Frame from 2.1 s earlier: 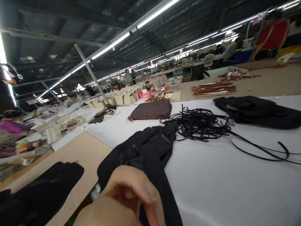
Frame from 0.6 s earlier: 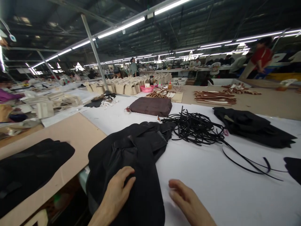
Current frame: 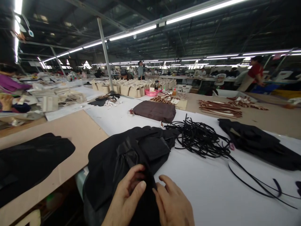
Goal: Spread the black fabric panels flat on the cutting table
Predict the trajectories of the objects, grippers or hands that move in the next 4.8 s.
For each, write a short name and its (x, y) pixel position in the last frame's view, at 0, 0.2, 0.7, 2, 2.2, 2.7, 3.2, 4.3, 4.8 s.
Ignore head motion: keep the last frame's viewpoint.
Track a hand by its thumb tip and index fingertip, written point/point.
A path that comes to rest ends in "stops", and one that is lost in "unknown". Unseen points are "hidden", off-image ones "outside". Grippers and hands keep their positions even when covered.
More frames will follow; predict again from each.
black fabric panel with a slit: (140, 182) (163, 184) outside outside outside outside outside outside outside
left hand: (143, 182)/(143, 168) (155, 189)/(146, 169) (181, 187)/(177, 182) (172, 176)/(168, 174) (176, 182)/(171, 172) (172, 164)/(168, 162) (171, 161)/(169, 163) outside outside

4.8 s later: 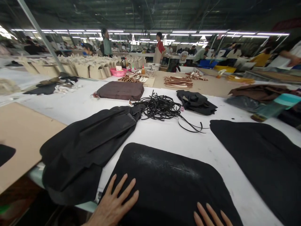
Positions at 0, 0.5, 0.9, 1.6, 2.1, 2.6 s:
black fabric panel with a slit: (165, 191) (166, 186) (164, 183) (165, 182) (163, 183) (167, 174)
left hand: (117, 198)/(138, 194) (130, 173)/(133, 171) (150, 148)/(152, 145) (140, 141)/(140, 140) (132, 148)/(129, 145) (138, 146)/(134, 143)

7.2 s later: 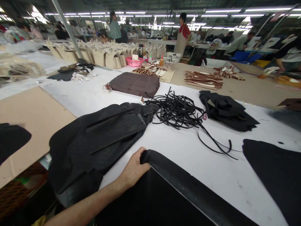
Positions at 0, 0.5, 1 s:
left hand: (151, 167)/(151, 159) (147, 163)/(149, 155) (138, 160)/(145, 158)

